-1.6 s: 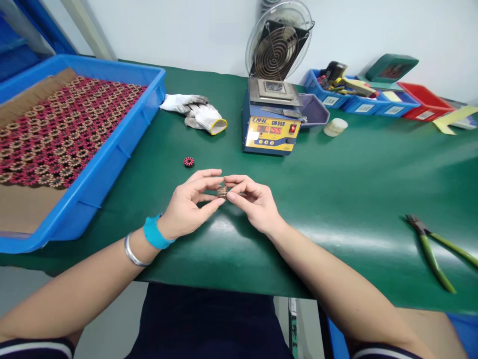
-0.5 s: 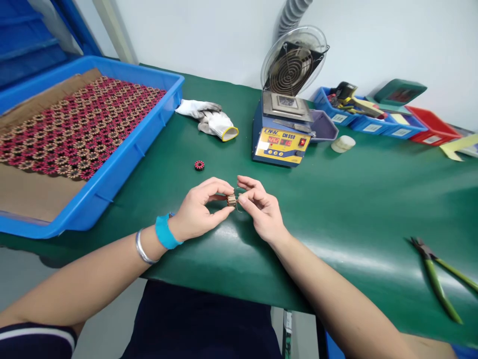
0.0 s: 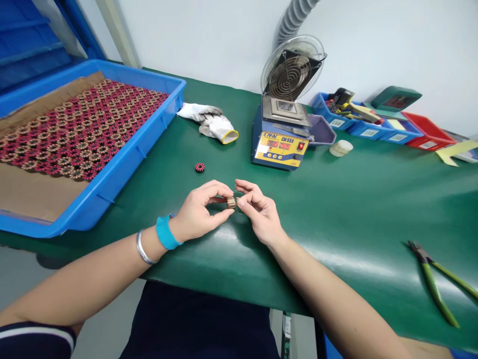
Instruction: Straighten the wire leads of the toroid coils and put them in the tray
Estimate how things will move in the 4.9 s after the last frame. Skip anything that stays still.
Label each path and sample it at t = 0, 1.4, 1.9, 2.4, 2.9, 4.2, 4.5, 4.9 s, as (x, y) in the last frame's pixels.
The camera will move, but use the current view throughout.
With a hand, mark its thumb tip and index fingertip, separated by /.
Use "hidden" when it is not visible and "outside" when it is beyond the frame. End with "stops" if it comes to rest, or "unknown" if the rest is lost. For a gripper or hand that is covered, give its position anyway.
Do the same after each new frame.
copper-wound toroid coil: (232, 202) (228, 200) (222, 210) (217, 209) (213, 208) (213, 198) stops
left hand: (233, 209)/(236, 201) (235, 206)/(230, 200) (228, 217)/(231, 212) (231, 216)/(227, 219) (227, 215)/(224, 219) (228, 201)/(224, 206) stops
right hand: (237, 200)/(237, 209) (239, 206)/(232, 205) (236, 213)/(233, 217) (235, 214)/(232, 219) (242, 206)/(238, 210) (234, 206)/(225, 200) (234, 206)/(224, 200) (232, 208)/(225, 206)

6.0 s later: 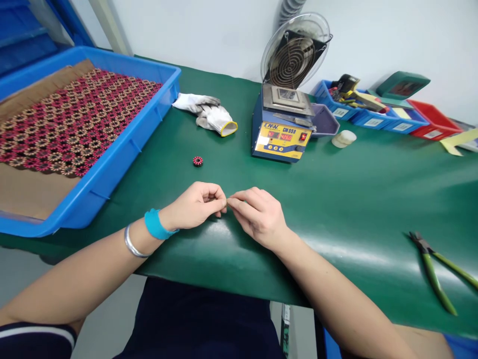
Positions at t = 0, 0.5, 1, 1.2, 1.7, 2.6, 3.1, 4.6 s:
copper-wound toroid coil: hidden hidden (210, 202) (218, 211) (209, 201) (211, 205) hidden (215, 205)
left hand: (229, 203)/(224, 209) (226, 210)/(223, 219) (225, 206)/(221, 213) (224, 208)/(221, 217) (224, 205)/(222, 212) (225, 208)/(222, 217) (225, 208)/(222, 215) (229, 210)/(224, 212)
right hand: (233, 205)/(226, 204) (232, 208)/(234, 216) (232, 208)/(227, 208) (231, 205)/(231, 214) (234, 209)/(227, 207) (232, 210)/(229, 215) (232, 212)/(227, 212) unknown

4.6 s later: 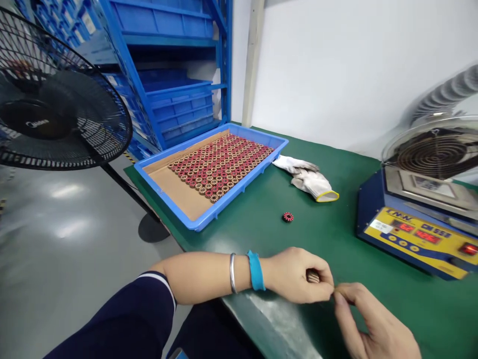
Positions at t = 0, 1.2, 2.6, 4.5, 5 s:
copper-wound toroid coil: (313, 276) (331, 273) (328, 275) hidden hidden
left hand: (330, 293)/(325, 293) (344, 279)/(342, 260) (348, 293)/(319, 273) unknown

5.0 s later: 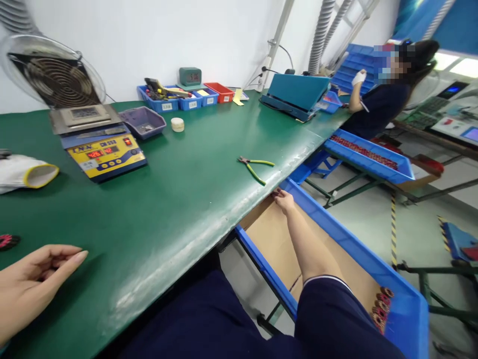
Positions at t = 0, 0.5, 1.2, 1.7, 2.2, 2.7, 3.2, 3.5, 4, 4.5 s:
red-wound toroid coil: (7, 241) outside (70, 250) (73, 252) (71, 252) (75, 249) (69, 251) (72, 252) (79, 252) (82, 253)
right hand: (274, 186)/(276, 185) (194, 199)/(183, 186) (68, 253)/(46, 248) (70, 247)/(79, 251) (67, 253)/(71, 250) (78, 248)/(81, 251) (72, 249)/(65, 246) (75, 237)/(80, 242) (77, 252)/(80, 251) (83, 251)/(90, 251)

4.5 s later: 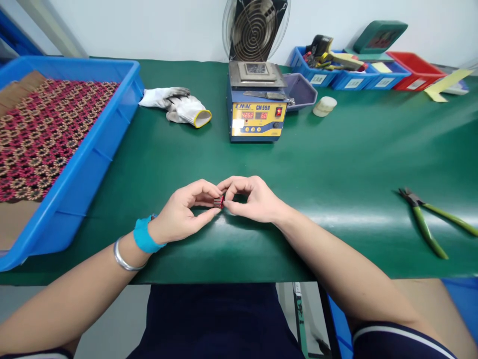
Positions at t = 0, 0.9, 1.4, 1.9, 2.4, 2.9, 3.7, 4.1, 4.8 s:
red-wound toroid coil: (220, 201) (216, 198) (210, 195) (214, 199) (212, 197) (211, 194) (214, 194) stops
left hand: (220, 209)/(220, 201) (220, 206)/(220, 194) (217, 203)/(211, 195) (218, 204)/(216, 197) (215, 203)/(216, 199) (215, 202)/(216, 189) (215, 201)/(219, 187) (219, 201)/(218, 189) (219, 203)/(219, 192)
right hand: (225, 203)/(229, 207) (220, 199)/(220, 201) (222, 203)/(223, 207) (218, 193)/(220, 194) (217, 193)/(223, 203) (227, 176)/(229, 185) (231, 183)/(238, 191) (216, 195)/(221, 197) (216, 195)/(220, 200)

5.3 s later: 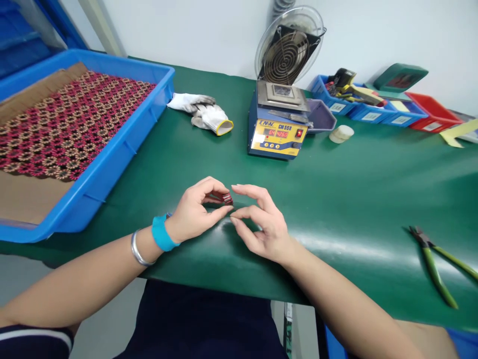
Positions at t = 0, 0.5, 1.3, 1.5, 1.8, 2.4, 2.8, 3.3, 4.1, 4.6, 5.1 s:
red-wound toroid coil: (227, 199) (230, 204) (228, 197) (229, 199) (230, 202) (223, 210) (216, 212) (215, 210) (210, 199) stops
left hand: (232, 207)/(229, 199) (234, 212)/(232, 203) (235, 205)/(229, 194) (237, 205)/(229, 195) (237, 204)/(231, 197) (231, 219)/(232, 208) (226, 222)/(225, 223) (225, 217)/(222, 222) (228, 199)/(223, 204) stops
right hand: (235, 215)/(231, 217) (236, 201)/(236, 209) (242, 205)/(235, 199) (243, 204)/(233, 201) (240, 204)/(233, 204) (238, 214)/(234, 217) (237, 218)/(232, 221) (241, 211)/(237, 217) (236, 204)/(225, 198) (234, 207)/(225, 198) (234, 208)/(223, 203)

